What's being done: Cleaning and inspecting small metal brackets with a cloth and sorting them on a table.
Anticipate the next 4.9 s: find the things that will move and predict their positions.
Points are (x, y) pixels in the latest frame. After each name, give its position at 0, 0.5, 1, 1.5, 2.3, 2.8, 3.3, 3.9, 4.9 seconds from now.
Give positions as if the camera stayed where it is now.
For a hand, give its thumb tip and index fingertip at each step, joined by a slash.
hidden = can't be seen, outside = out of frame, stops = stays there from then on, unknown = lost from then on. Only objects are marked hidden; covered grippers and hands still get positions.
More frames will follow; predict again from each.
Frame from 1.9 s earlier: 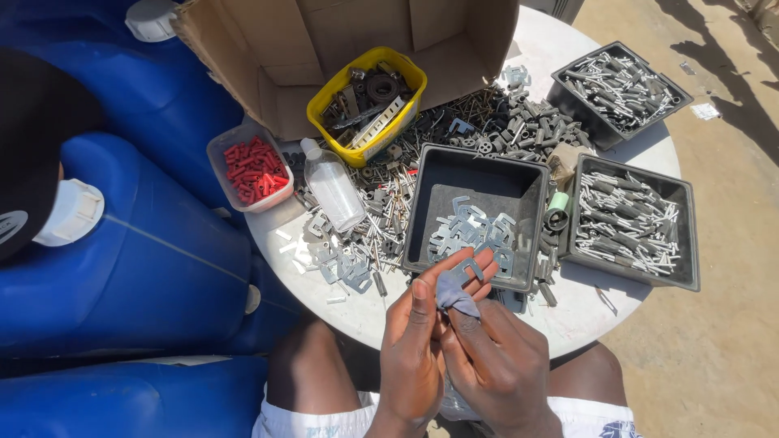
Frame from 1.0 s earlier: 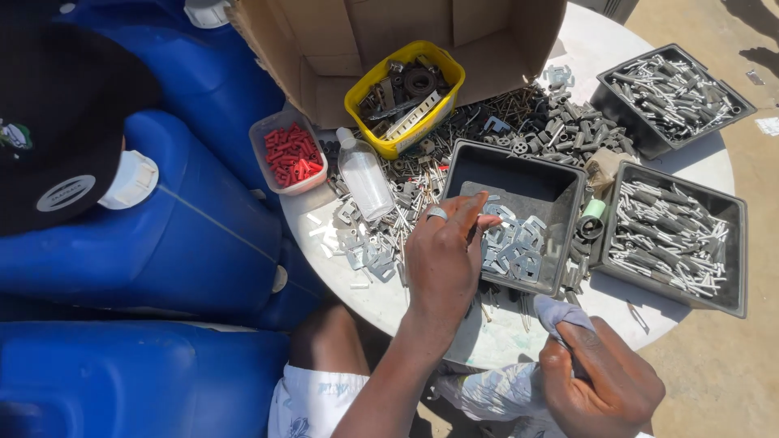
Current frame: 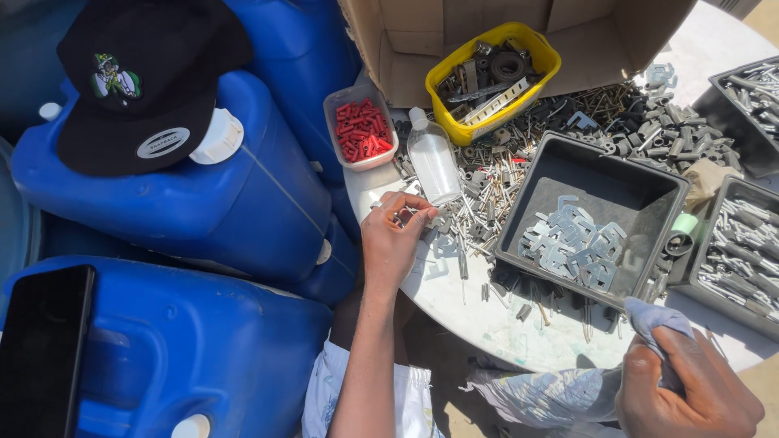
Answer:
blue-grey cloth: (655, 322) (590, 313) (575, 309) (581, 304) (596, 307) (610, 299) (611, 305) (561, 326) (642, 318)
flat notched metal bracket: (411, 214) (518, 235) (589, 273) (593, 271) (576, 284) (580, 298) (579, 301) (574, 282) (594, 312)
left hand: (433, 208)/(430, 213) (500, 230)/(516, 227) (558, 279)/(587, 263) (557, 287)/(586, 266) (555, 290)/(585, 268) (568, 296)/(593, 274) (566, 294)/(587, 272) (543, 283)/(573, 267) (589, 296)/(594, 293)
right hand: (654, 342)/(647, 322) (583, 334)/(575, 302) (571, 330)/(560, 317) (570, 329)/(564, 312) (580, 332)/(574, 317) (603, 327)/(588, 316) (599, 329)/(592, 314) (567, 342)/(550, 347) (603, 325)/(632, 307)

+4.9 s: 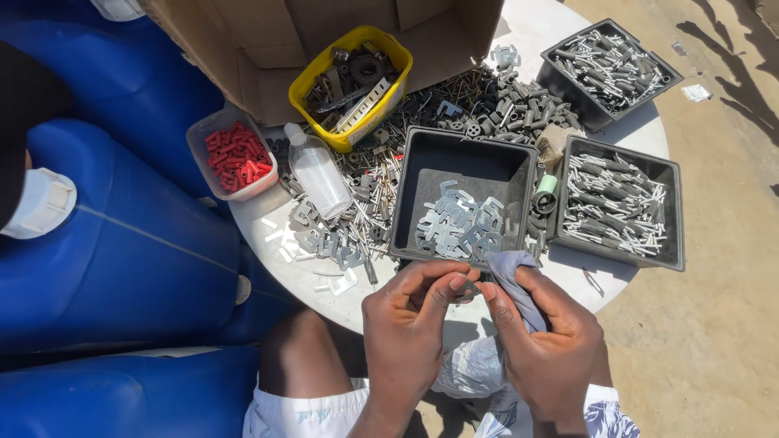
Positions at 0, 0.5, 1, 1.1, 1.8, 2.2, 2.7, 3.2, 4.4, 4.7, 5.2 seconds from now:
blue-grey cloth: (516, 277) (462, 283) (461, 289) (454, 300) (449, 284) (538, 296) (569, 283) (555, 280) (540, 281) (474, 283) (465, 274)
flat notched metal bracket: (471, 285) (440, 267) (436, 272) (432, 273) (439, 265) (402, 256) (453, 241) hidden hidden hidden hidden
flat notched metal bracket: hidden hidden hidden hidden hidden hidden hidden hidden (328, 212) (431, 246) (446, 245)
left hand: (461, 272)/(467, 268) (425, 266)/(426, 262) (421, 270)/(422, 266) (413, 270)/(415, 269) (418, 272)/(435, 264) (376, 240)/(387, 243) (415, 204)/(416, 184) (358, 272)/(341, 257) (329, 214)/(324, 220) (425, 252)/(436, 229) (433, 275)/(453, 242)
right hand: (486, 293)/(508, 270) (455, 304)/(450, 288) (459, 307)/(449, 291) (456, 317)/(446, 318) (456, 300)/(440, 294) (529, 309)/(528, 298) (561, 298)/(557, 293) (547, 301)/(547, 273) (531, 298)/(537, 314) (466, 313)/(465, 305) (458, 293)/(453, 287)

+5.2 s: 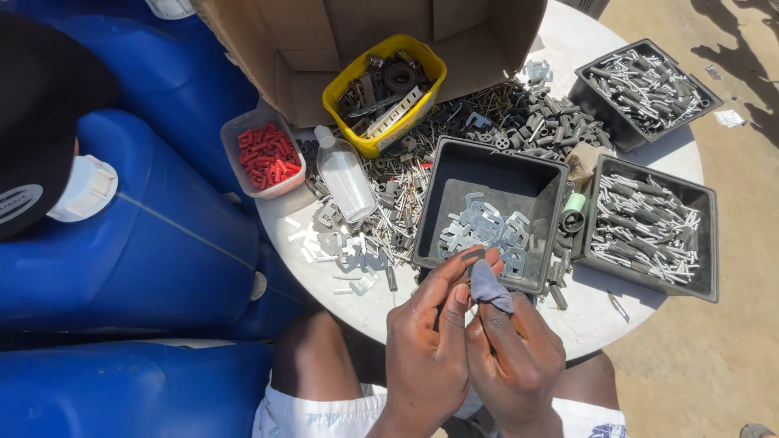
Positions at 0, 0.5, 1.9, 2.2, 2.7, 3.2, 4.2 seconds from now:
blue-grey cloth: (489, 287) (475, 292) (471, 330) (491, 294) (498, 290) (494, 306) (473, 303)
flat notched metal bracket: (475, 257) (470, 256) (463, 267) (471, 264) (483, 271) (484, 277) (455, 273)
left hand: (462, 286)/(481, 254) (454, 278)/(481, 257) (456, 274)/(469, 265) (465, 281)/(482, 263) (474, 299)/(494, 268) (473, 290)/(492, 281) (450, 283)/(479, 261)
right hand: (482, 306)/(476, 299) (478, 313)/(466, 306) (480, 342)/(472, 351) (490, 317)/(478, 311) (486, 309)/(485, 298) (502, 334)/(491, 306) (481, 323)/(468, 323)

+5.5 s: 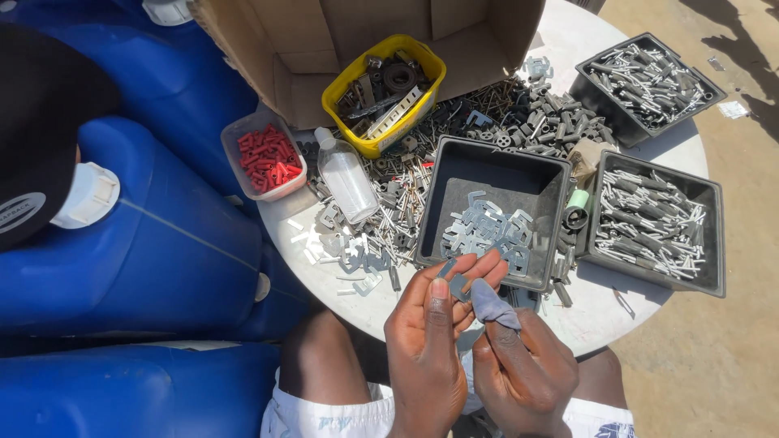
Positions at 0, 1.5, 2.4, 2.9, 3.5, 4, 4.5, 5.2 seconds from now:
blue-grey cloth: (492, 305) (575, 280) (569, 280) (564, 282) (480, 297) (500, 295) (505, 302) (479, 306)
flat notched metal bracket: (455, 281) (470, 251) (467, 233) stops
flat notched metal bracket: hidden hidden hidden (364, 234) (493, 265) (492, 271) (478, 279) (488, 273)
left hand: (439, 280)/(474, 265) (458, 262)/(465, 253) (373, 262)/(356, 244) (377, 234)/(369, 239) (460, 271)/(482, 256) (463, 286)/(483, 265) (453, 281)/(473, 263) (454, 285)/(479, 268)
right hand: (492, 326)/(485, 335) (567, 313)/(581, 290) (563, 308)/(569, 286) (565, 311)/(563, 291) (478, 317)/(470, 309) (498, 314)/(488, 313) (498, 328)/(490, 314) (490, 322)/(472, 332)

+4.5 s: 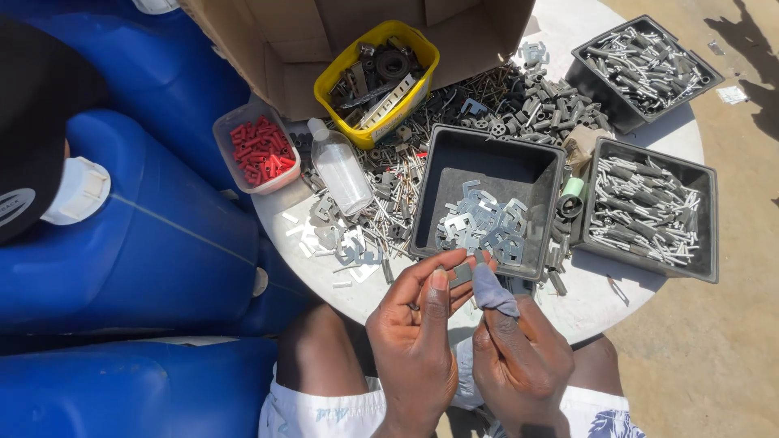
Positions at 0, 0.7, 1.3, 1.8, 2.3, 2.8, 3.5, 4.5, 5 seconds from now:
blue-grey cloth: (493, 292) (468, 297) (467, 293) (465, 295) (484, 301) (518, 294) (490, 289) (484, 290) (482, 286)
flat notched metal bracket: (465, 270) (475, 264) (479, 264) (481, 268) (471, 266) (468, 269) (472, 273) (488, 279) (491, 273)
left hand: (440, 274)/(460, 254) (441, 277)/(466, 260) (434, 282)/(473, 249) (432, 282)/(472, 258) (442, 276)/(467, 259) (455, 262)/(479, 262) (461, 266)/(482, 258) (458, 277)/(485, 259) (454, 280)/(488, 250)
right hand: (486, 318)/(479, 304) (479, 313)/(461, 323) (468, 317)/(463, 325) (479, 318)/(461, 320) (488, 319)/(478, 317) (511, 319)/(509, 295) (504, 310)/(481, 302) (487, 314)/(472, 308) (493, 312)/(470, 303)

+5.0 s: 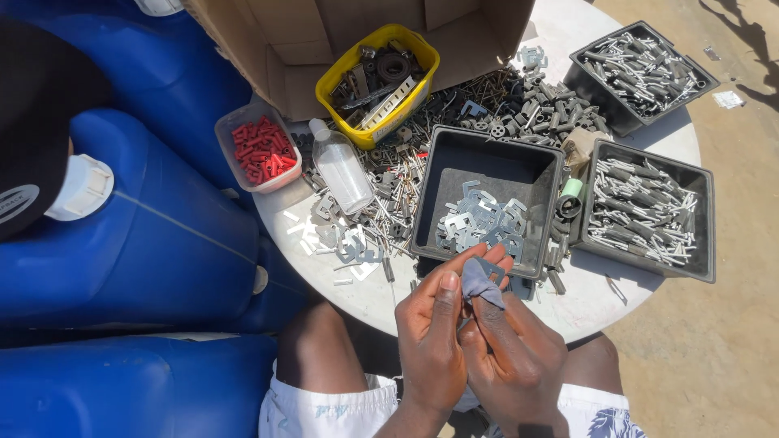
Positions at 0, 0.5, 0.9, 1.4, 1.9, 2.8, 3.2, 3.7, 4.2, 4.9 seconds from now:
blue-grey cloth: (481, 283) (479, 287) (478, 291) (548, 305) (572, 286) (549, 285) (545, 283) (493, 293) (481, 296) (496, 300)
flat notched metal bracket: (489, 270) (460, 264) (452, 267) (435, 243) hidden hidden hidden hidden hidden hidden
flat notched metal bracket: hidden hidden hidden hidden hidden hidden (351, 238) (487, 259) (482, 260) (475, 272)
left hand: (453, 276)/(486, 248) (451, 272)/(472, 253) (434, 267)/(453, 249) (418, 237)/(431, 225) (360, 229)/(356, 221) (369, 257)/(365, 234) (361, 237)/(359, 240) (461, 282)/(483, 256) (456, 277)/(477, 253) (456, 289)/(469, 263)
right hand: (491, 310)/(468, 300) (483, 311)/(469, 296) (483, 312)/(469, 315) (545, 326)/(538, 305) (565, 299)/(560, 299) (543, 303)/(545, 287) (535, 305)/(536, 291) (491, 311)/(483, 311) (480, 319)/(475, 319) (491, 322)/(484, 302)

